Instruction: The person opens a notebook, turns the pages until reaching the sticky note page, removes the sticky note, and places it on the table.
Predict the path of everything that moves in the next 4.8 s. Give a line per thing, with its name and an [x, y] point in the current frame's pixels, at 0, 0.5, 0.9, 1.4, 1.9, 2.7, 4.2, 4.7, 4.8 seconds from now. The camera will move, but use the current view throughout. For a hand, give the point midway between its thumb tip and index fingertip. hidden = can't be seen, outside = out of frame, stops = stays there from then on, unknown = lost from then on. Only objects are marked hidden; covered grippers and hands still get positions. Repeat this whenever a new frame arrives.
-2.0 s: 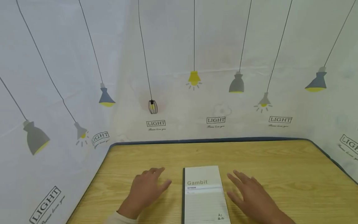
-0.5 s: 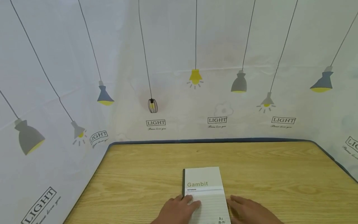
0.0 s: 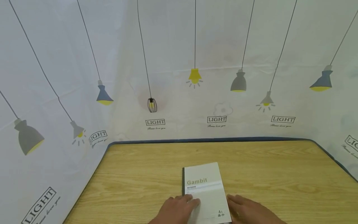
white Gambit lined notebook: [204, 193] [204, 192] [204, 191] [202, 194] [199, 195] [189, 194] [184, 187] stops
left hand: [202, 212] [201, 207] [202, 202] [192, 189] [181, 182] [167, 189] [196, 205] [198, 211] [197, 211]
right hand: [220, 206] [219, 214] stops

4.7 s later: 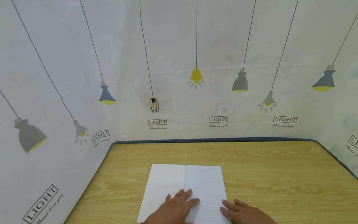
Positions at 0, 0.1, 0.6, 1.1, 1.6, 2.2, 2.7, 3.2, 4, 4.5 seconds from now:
left hand: [200, 211] [199, 210] [197, 209] [197, 208] [195, 206] [194, 197] [189, 185] [179, 183] [155, 189] [148, 195]

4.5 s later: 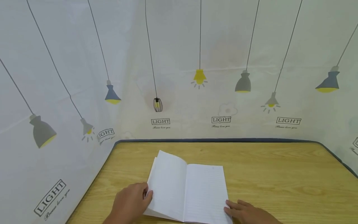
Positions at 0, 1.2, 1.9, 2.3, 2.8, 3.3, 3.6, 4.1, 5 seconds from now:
white Gambit lined notebook: [186, 191] [187, 191] [187, 191] [187, 191] [193, 190] [188, 184] stops
left hand: [151, 192] [150, 200] [158, 191] [176, 189] [194, 195] [200, 205] stops

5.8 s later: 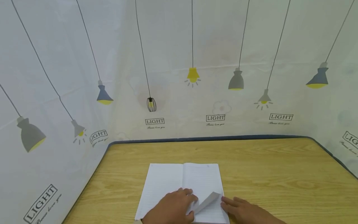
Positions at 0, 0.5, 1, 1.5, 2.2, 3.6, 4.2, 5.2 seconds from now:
left hand: [195, 204] [196, 200] [195, 199] [196, 192] [188, 185] [183, 176] [180, 172] [176, 172]

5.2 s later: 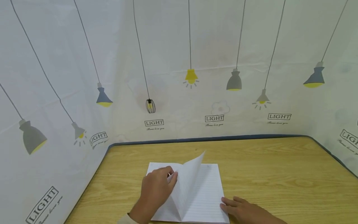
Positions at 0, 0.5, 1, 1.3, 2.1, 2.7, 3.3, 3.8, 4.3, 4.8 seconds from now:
left hand: [175, 173] [166, 176] [159, 180] [155, 183] [149, 190] [145, 196] [144, 200] [144, 201] [144, 202] [149, 196]

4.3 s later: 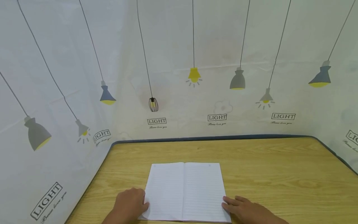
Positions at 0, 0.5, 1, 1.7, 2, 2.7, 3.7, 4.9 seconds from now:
left hand: [146, 200] [151, 194] [180, 186] [199, 202] [199, 204] [199, 204] [195, 201] [194, 189]

